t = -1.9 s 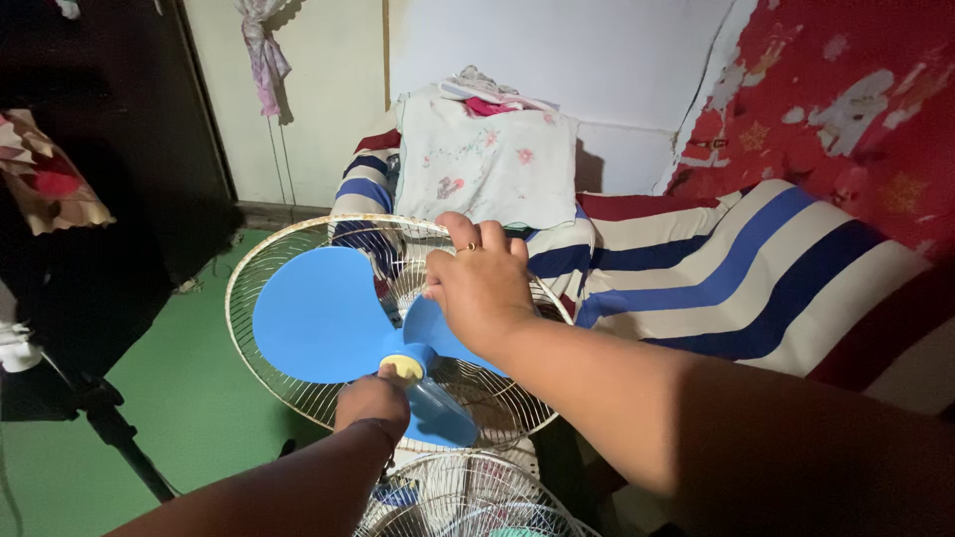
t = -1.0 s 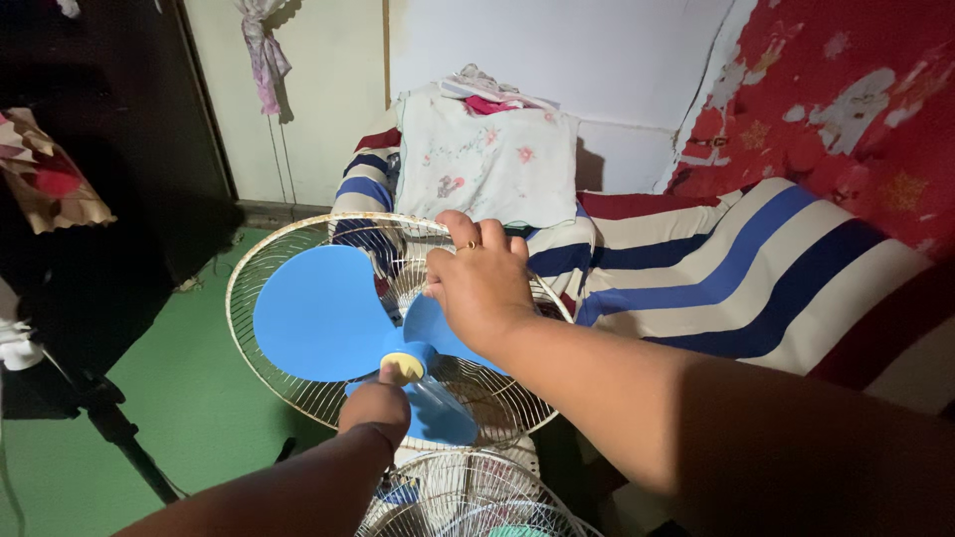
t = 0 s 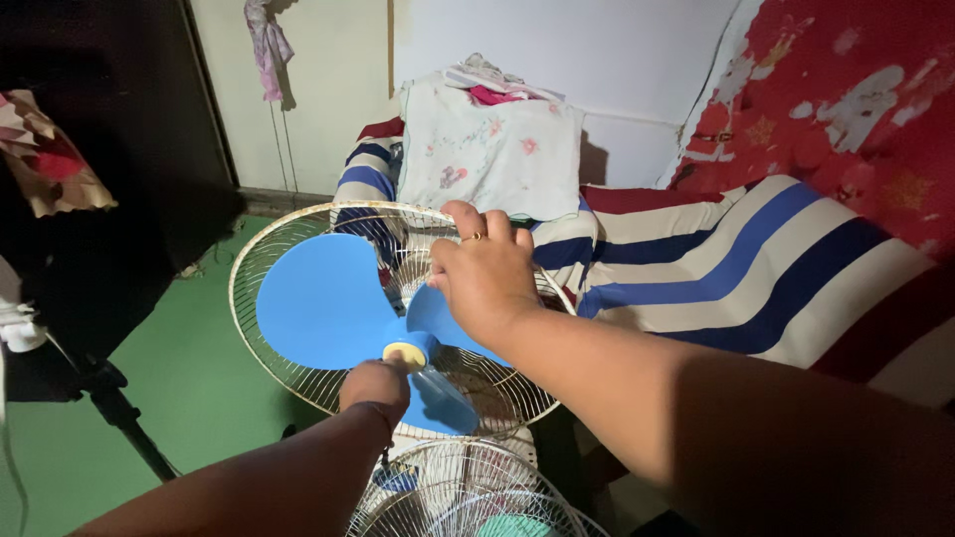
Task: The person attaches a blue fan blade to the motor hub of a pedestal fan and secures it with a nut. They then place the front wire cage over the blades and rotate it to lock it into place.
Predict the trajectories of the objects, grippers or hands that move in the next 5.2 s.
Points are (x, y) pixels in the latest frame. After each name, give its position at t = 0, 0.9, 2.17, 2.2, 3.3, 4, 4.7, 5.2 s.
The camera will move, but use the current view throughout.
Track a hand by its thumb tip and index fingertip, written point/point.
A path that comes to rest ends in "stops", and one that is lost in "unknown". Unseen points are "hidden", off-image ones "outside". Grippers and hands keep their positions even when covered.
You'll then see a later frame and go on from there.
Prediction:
left hand: (400, 350)/(390, 374) (418, 360)/(381, 356) (402, 343)/(374, 357) (404, 340)/(367, 354) (412, 343)/(376, 364) (406, 352)/(375, 361) (387, 361)/(415, 375) (408, 357)/(379, 364)

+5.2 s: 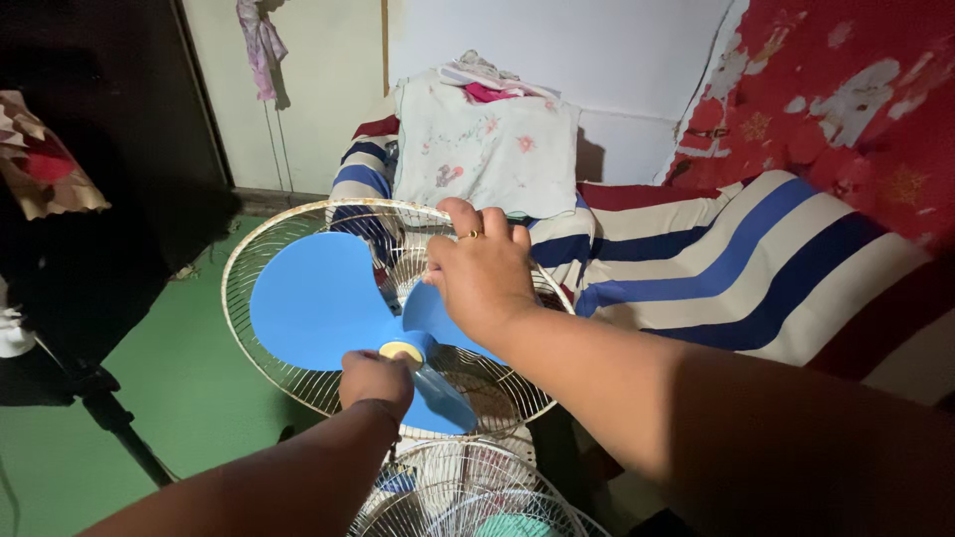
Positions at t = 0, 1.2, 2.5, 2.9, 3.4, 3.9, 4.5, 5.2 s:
round cream blade nut: (400, 354) (402, 351) (402, 351) (402, 347) (417, 360) (404, 357) (382, 378) (499, 385)
left hand: (403, 357)/(374, 364) (414, 358)/(366, 354) (415, 358)/(389, 369) (427, 347)/(370, 348) (444, 376)/(422, 347) (415, 364)/(390, 371) (378, 390)/(377, 389) (444, 385)/(421, 352)
right hand: (428, 283)/(437, 271) (432, 284)/(439, 270) (432, 280)/(439, 270) (432, 281)/(441, 271) (433, 280)/(442, 268) (437, 281)/(445, 270) (465, 249)/(462, 236) (484, 353)/(483, 360)

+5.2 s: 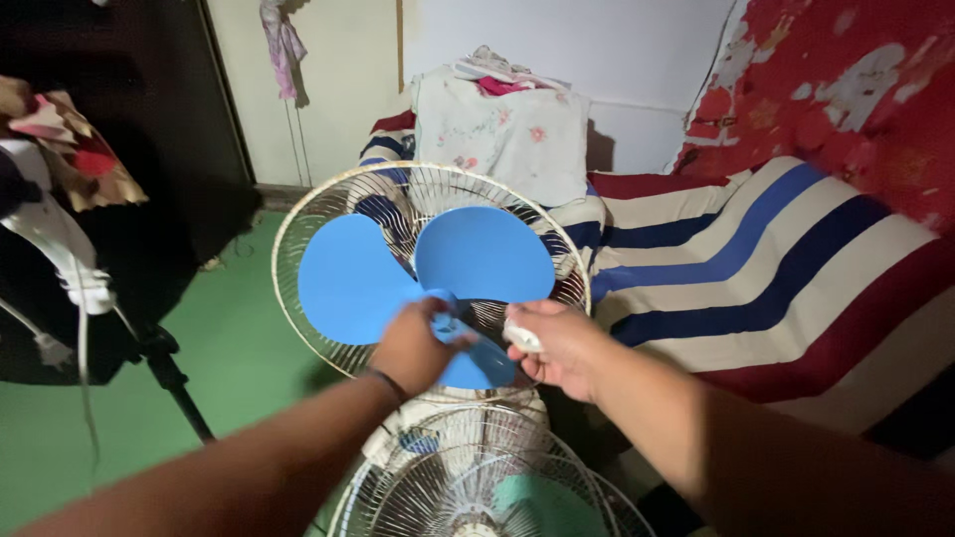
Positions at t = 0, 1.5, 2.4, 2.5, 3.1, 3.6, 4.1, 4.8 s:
blue fan blade: (433, 301) (451, 303) (459, 322) (464, 326) (463, 309) (451, 308) (455, 317) (444, 302)
round cream blade nut: (522, 337) hidden (486, 381) (486, 383) (483, 338) (479, 290) (536, 359) hidden
left hand: (473, 339)/(451, 312) (363, 241)/(339, 189) (462, 201)/(462, 185) (440, 203)/(454, 194) (460, 198)/(458, 186) (448, 226)/(438, 184) (428, 242)/(439, 188) (418, 243)/(434, 184)
right hand: (509, 309)/(508, 317) (456, 350)/(478, 324) (456, 339)/(466, 344) (455, 337)/(466, 345) (462, 340)/(482, 335) (464, 255)/(473, 211) (513, 335)/(526, 318) (451, 254)/(445, 283)

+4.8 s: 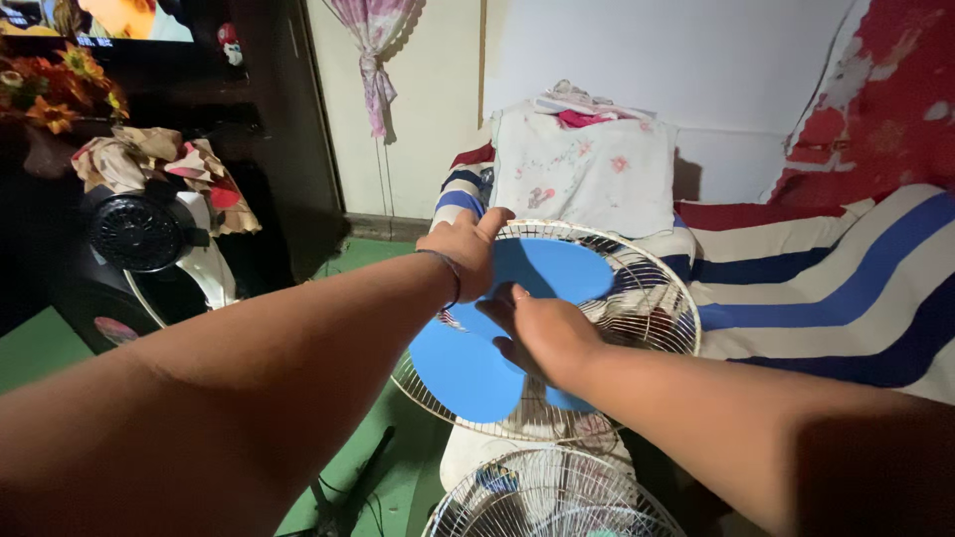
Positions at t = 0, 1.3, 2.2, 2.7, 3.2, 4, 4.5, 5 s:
blue fan blade: (515, 336) (527, 348) (533, 346) (533, 347) (528, 353) (528, 350) (528, 350) (534, 346)
round cream blade nut: hidden hidden hidden (573, 326) (647, 445) (599, 377) hidden hidden
left hand: (491, 278)/(507, 220) (501, 261)/(517, 224) (494, 277)/(513, 225) (512, 310)/(512, 230) (515, 312)/(509, 226) (490, 265)/(505, 226) (502, 274)/(505, 228) (493, 277)/(503, 229)
right hand: (523, 289)/(517, 317) (530, 354)/(542, 345) (534, 348)/(552, 335) (555, 270)/(568, 245) (636, 398)/(631, 398) (575, 331)/(584, 292) (526, 385)/(536, 367) (524, 368)/(534, 377)

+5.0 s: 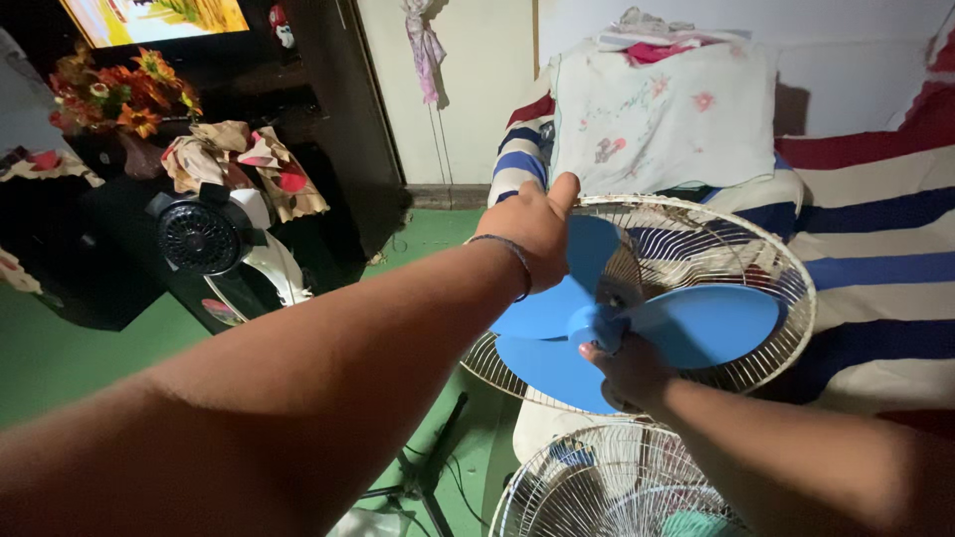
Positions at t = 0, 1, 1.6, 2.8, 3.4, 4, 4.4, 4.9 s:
blue fan blade: (597, 322) (595, 327) (599, 349) (582, 331) (598, 342) (595, 342) (596, 346) (574, 324)
round cream blade nut: hidden hidden (662, 320) (759, 406) (675, 347) (720, 350) (682, 348) (704, 330)
left hand: (548, 255)/(557, 200) (547, 229)/(559, 198) (543, 245)/(554, 204) (542, 252)/(554, 203) (548, 247)/(562, 205) (571, 255)/(562, 205) (572, 252)/(564, 202) (553, 360)/(498, 307)
right hand: (586, 347)/(598, 356) (616, 325)/(624, 298) (618, 261)/(623, 233) (734, 352)/(750, 346) (639, 284)/(658, 224) (695, 278)/(710, 262) (646, 289)/(650, 239) (647, 274)/(675, 240)

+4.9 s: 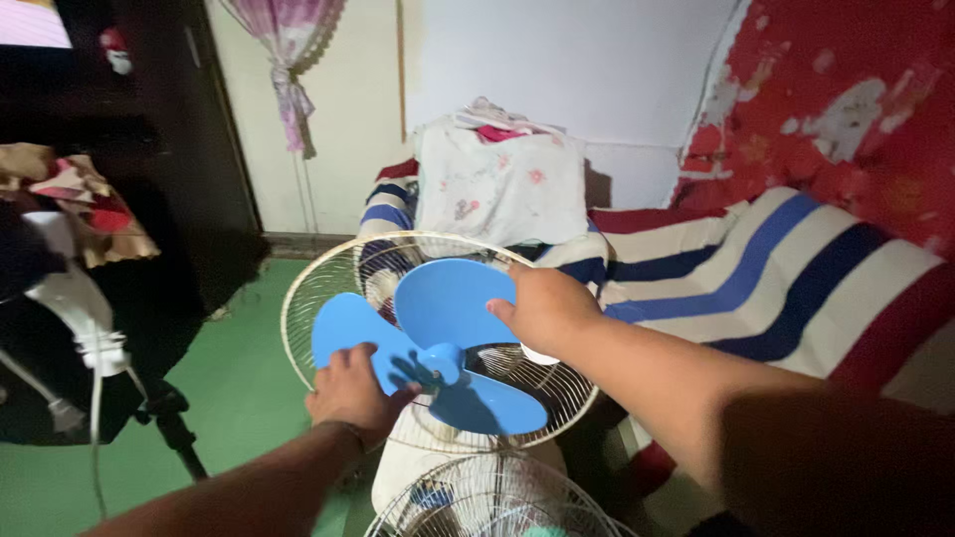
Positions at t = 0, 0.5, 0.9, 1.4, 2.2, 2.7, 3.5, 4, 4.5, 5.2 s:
blue fan blade: (434, 355) (413, 353) (422, 351) (417, 353) (436, 359) (436, 359) (436, 359) (436, 359) (431, 352) (428, 348)
round cream blade nut: (539, 354) (543, 300) (547, 313) (543, 316) (558, 300) (499, 350) (467, 374) (431, 412) (425, 395) (436, 380)
left hand: (419, 394)/(368, 348) (434, 380)/(425, 343) (455, 371)/(443, 358) (441, 351)/(430, 358) (489, 316)/(469, 305) (499, 361)/(502, 350) (453, 381)/(456, 374) (417, 402)/(432, 407) (414, 392)/(431, 396) (428, 390)/(438, 390)
right hand: (493, 309)/(515, 281) (498, 255)/(517, 227) (502, 248)/(529, 273) (500, 247)/(528, 271) (530, 229)/(544, 251) (491, 284)/(469, 317) (502, 371)/(496, 376) (459, 294)/(425, 235) (453, 285)/(457, 269) (449, 284)/(451, 271)

